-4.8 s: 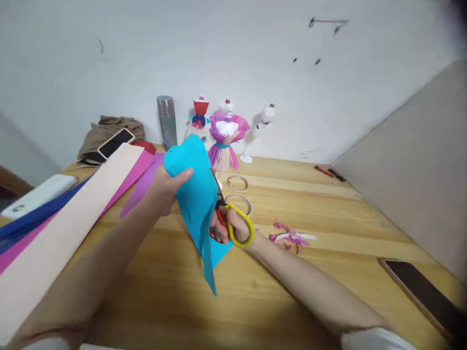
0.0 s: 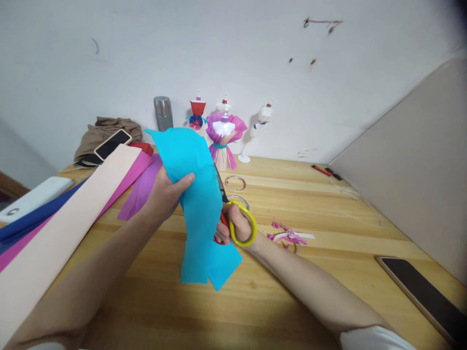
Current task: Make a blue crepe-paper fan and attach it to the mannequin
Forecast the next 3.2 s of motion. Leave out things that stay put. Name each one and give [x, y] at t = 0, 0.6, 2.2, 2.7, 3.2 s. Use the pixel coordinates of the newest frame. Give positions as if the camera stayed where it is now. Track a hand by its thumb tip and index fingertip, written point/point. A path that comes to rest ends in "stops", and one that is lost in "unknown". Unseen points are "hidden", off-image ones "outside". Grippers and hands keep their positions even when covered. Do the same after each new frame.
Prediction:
wide folded blue crepe-paper sheet: [198, 194] [201, 197] [188, 181] [191, 185] [192, 187]
left hand: [198, 173]/[190, 158] [201, 176]/[194, 162] [195, 166]/[182, 151] [194, 166]/[183, 151] [198, 170]/[189, 154]

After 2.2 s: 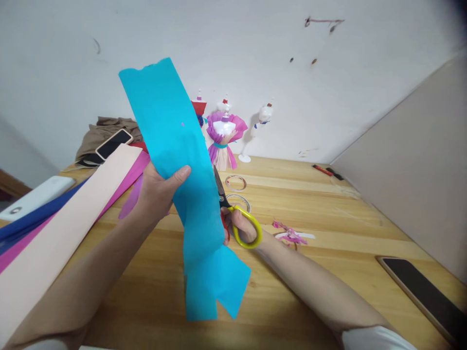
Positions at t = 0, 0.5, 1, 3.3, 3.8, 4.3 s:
wide folded blue crepe-paper sheet: [188, 180] [191, 184] [192, 186] [192, 197] stops
left hand: [195, 165]/[183, 150] [194, 165]/[184, 150] [198, 169]/[189, 153] [183, 162]/[193, 150] [194, 163]/[184, 147] [189, 161]/[186, 148]

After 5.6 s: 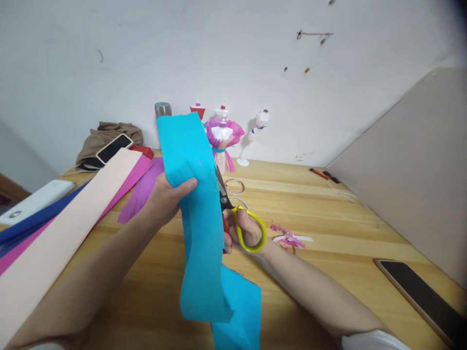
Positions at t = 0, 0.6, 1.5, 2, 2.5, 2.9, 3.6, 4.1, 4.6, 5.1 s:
scissors with red and yellow handles: [234, 215] [233, 215] [228, 213] [227, 218] [230, 227] [230, 223] [232, 222] [222, 225] [230, 225] [230, 222]
wide folded blue crepe-paper sheet: [198, 210] [196, 204] [192, 215] [194, 231] [193, 237] [197, 236] [200, 237] [190, 240] [194, 244] [193, 243]
left hand: [201, 177]/[200, 168] [199, 176]/[196, 158] [193, 169]/[189, 158] [194, 172]/[195, 158] [200, 181]/[201, 164] [203, 184]/[203, 166] [206, 188]/[210, 170] [189, 170]/[195, 156] [205, 182]/[207, 163] [208, 185]/[209, 166]
right hand: [242, 207]/[223, 238] [238, 205]/[230, 243] [236, 206]/[222, 236] [238, 209]/[221, 234] [234, 214]/[221, 252] [239, 214]/[221, 241] [239, 211]/[226, 248] [223, 221]/[221, 253] [241, 218]/[221, 244] [240, 215]/[220, 245]

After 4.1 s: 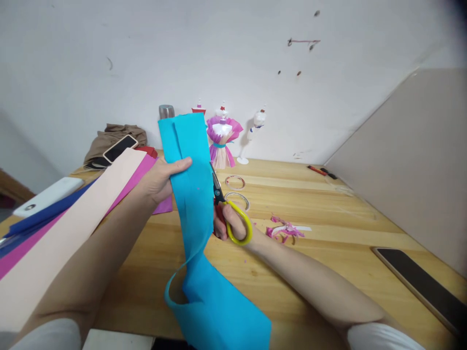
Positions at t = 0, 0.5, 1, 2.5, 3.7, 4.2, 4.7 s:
scissors with red and yellow handles: [225, 209] [232, 207] [232, 204] [238, 199] [241, 194] [219, 229] [223, 231]
wide folded blue crepe-paper sheet: [196, 222] [199, 224] [199, 224] [196, 222] [182, 224] [143, 195] hidden
left hand: [194, 157]/[199, 148] [209, 167]/[210, 154] [211, 170]/[212, 157] [215, 184]/[218, 178] [205, 177]/[205, 167] [121, 132]/[120, 121] unknown
right hand: [226, 204]/[224, 235] [242, 198]/[224, 225] [241, 196]/[223, 227] [245, 190]/[227, 219] [246, 185]/[225, 202] [220, 232]/[224, 232] [230, 237]/[231, 236]

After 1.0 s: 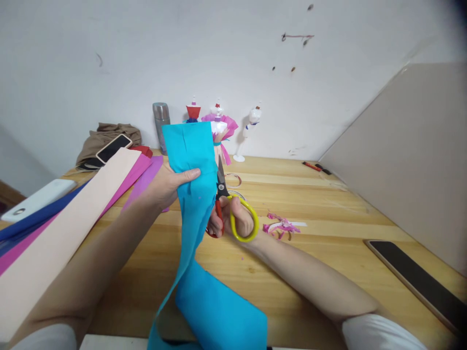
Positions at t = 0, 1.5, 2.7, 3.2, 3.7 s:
scissors with red and yellow handles: [227, 203] [233, 197] [237, 192] [216, 228] [220, 230]
wide folded blue crepe-paper sheet: [194, 224] [191, 222] [178, 224] [137, 196] hidden
left hand: [205, 169]/[207, 155] [210, 183]/[214, 177] [200, 176]/[200, 166] [112, 131]/[110, 121] unknown
right hand: [236, 195]/[219, 226] [240, 189]/[223, 218] [241, 184]/[220, 201] [217, 231]/[221, 230] [227, 235]/[228, 234]

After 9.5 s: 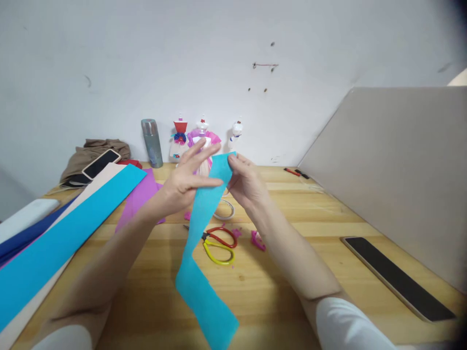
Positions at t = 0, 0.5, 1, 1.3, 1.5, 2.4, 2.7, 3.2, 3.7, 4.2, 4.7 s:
narrow blue crepe-paper strip: [192, 248] [190, 248] [193, 251] [193, 249] [195, 247] [201, 250] [200, 249] [210, 247] [209, 248] [208, 245] [203, 227]
left hand: [215, 184]/[217, 186] [213, 173]/[210, 177] [220, 182]/[217, 180] [204, 166]/[199, 168] [197, 155]/[198, 164] [210, 183]/[200, 189] [211, 181]/[204, 185] [215, 181]/[206, 170] [223, 187]/[222, 185] [220, 180]/[219, 184] [218, 180]/[213, 185]
right hand: [225, 157]/[225, 164] [205, 195]/[210, 195] [211, 177]/[212, 176] [198, 208]/[192, 183] [200, 199]/[205, 195] [212, 185]/[214, 169] [211, 182]/[214, 172] [219, 177]/[222, 177] [216, 180]/[220, 181] stops

